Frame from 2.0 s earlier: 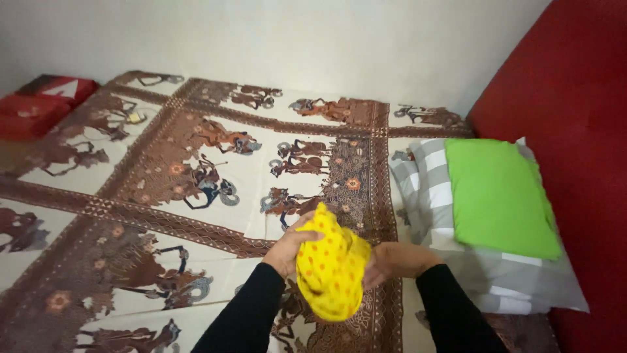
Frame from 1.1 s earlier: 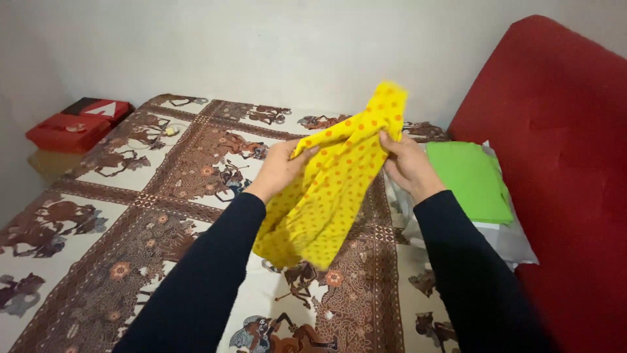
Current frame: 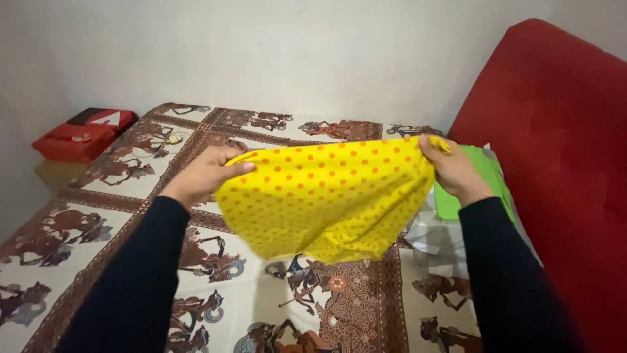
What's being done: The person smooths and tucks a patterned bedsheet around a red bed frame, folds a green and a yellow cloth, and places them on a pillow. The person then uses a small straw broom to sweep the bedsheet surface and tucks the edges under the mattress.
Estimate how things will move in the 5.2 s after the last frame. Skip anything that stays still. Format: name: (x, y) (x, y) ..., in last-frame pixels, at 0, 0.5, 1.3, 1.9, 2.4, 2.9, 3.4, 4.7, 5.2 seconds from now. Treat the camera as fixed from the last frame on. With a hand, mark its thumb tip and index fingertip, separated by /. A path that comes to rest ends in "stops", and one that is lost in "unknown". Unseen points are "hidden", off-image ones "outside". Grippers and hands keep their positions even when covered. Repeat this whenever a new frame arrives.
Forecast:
yellow polka-dot cloth: (328, 196) (296, 306) (298, 170) (293, 213) (358, 215) (452, 107) (475, 178) stops
left hand: (254, 170)/(254, 172) (237, 234)/(270, 252) (271, 137)/(272, 130) (217, 176)/(206, 172) (292, 180)/(293, 176) (389, 93)/(385, 90) (385, 241)/(386, 235) outside outside
right hand: (414, 137)/(408, 139) (393, 237)/(394, 233) (333, 177)/(328, 198) (373, 187)/(369, 187) (440, 186)/(448, 185) (582, 101)/(577, 92) (440, 249)/(443, 249) (140, 295)/(143, 294) outside

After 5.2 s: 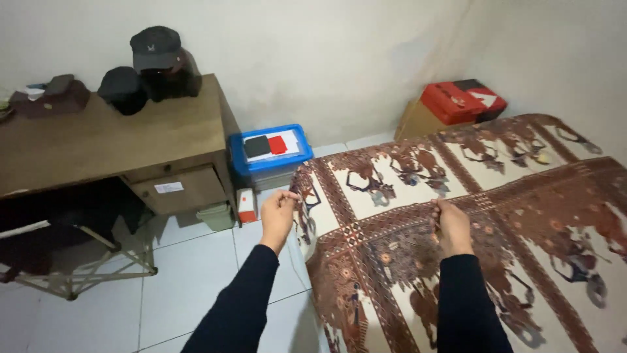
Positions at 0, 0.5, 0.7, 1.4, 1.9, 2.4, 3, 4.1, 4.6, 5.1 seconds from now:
left hand: (290, 201)/(297, 199) (249, 172)/(254, 171) (283, 154)/(288, 154) (363, 225)/(364, 228) (366, 166)/(368, 169) (384, 111)/(385, 113) (403, 120)/(403, 123) (421, 95)/(422, 98) (463, 87)/(461, 90) (495, 96)/(495, 98)
right hand: (439, 202)/(432, 209) (369, 165)/(368, 169) (390, 178)/(388, 178) (413, 327)/(408, 325) (435, 287)/(429, 287) (460, 185)/(444, 187) (459, 185)/(451, 188) (447, 141)/(445, 148) (465, 133)/(461, 142) (504, 113)/(502, 128)

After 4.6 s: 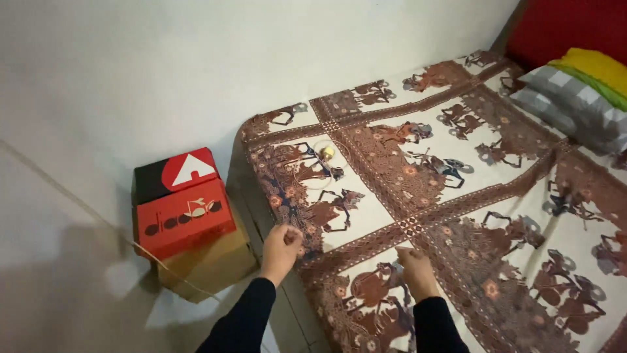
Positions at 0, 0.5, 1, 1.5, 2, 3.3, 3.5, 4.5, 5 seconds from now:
gold charger with pink cable: (326, 154) (326, 154) (326, 154) (325, 162) (329, 171) (323, 143) stops
brown and cream patterned bedsheet: (470, 201) (470, 201) (470, 201) (470, 201) (402, 190) (376, 156) (372, 150) (364, 146) (365, 151)
left hand: (301, 237)/(300, 239) (291, 187)/(290, 188) (288, 167)/(284, 162) (288, 153)/(286, 152) (282, 148)/(277, 149) (262, 136)/(260, 137) (262, 136)/(260, 137) (263, 141)/(263, 139) (261, 135)/(262, 139)
right hand: (402, 251)/(401, 256) (343, 189)/(355, 195) (313, 153)/(330, 146) (312, 165)/(315, 161) (322, 175)/(323, 171) (284, 138)/(286, 132) (274, 131)/(277, 125) (267, 127)/(277, 124) (272, 130)/(279, 127)

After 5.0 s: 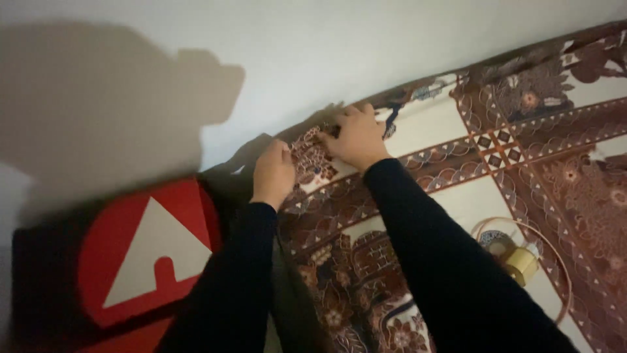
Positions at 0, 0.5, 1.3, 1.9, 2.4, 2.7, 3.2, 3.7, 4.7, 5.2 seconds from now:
gold charger with pink cable: (520, 265) (520, 265) (520, 265) (495, 305) outside outside hidden hidden hidden hidden
brown and cream patterned bedsheet: (519, 191) (521, 186) (529, 199) outside stops
left hand: (289, 144)/(289, 148) (269, 158)/(269, 154) (260, 186)/(250, 175) (416, 286)/(422, 266) outside outside outside unknown
right hand: (319, 133)/(337, 122) (318, 118)/(317, 110) (394, 131)/(399, 117) (450, 296)/(475, 288) outside outside outside unknown

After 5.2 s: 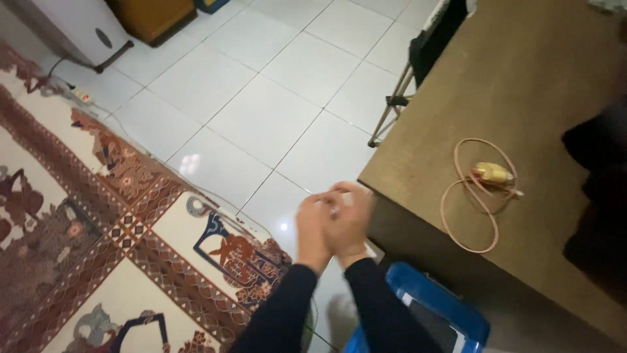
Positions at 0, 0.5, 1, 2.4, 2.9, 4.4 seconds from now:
brown and cream patterned bedsheet: (103, 240) (25, 308) outside outside stops
left hand: (335, 210)/(331, 201) (192, 299)/(180, 278) (150, 329)/(141, 307) outside outside outside
right hand: (330, 197)/(333, 188) (246, 238)/(269, 246) (256, 239)/(279, 238) outside outside outside

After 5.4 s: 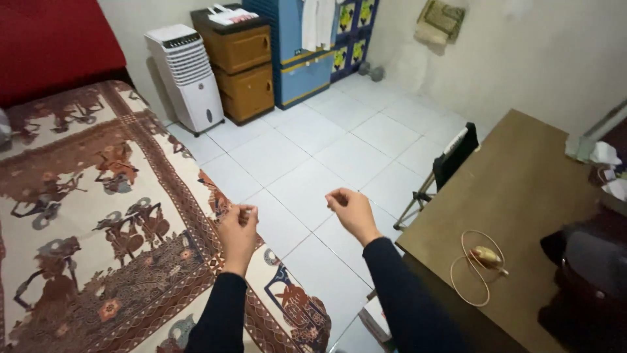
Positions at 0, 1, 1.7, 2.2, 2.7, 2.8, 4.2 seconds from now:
brown and cream patterned bedsheet: (98, 230) (98, 230) (98, 230) (98, 230) (98, 230) (98, 230) (85, 177)
left hand: (254, 211)/(253, 212) (226, 137)/(225, 139) (194, 107)/(193, 112) (153, 95)/(152, 97) (101, 65)/(100, 68) (96, 72)/(98, 77) (141, 112)/(137, 120)
right hand: (328, 200)/(328, 199) (301, 94)/(301, 95) (230, 68)/(230, 71) (169, 63)/(167, 65) (123, 48)/(120, 51) (115, 58)/(111, 60) (123, 95)/(128, 97)

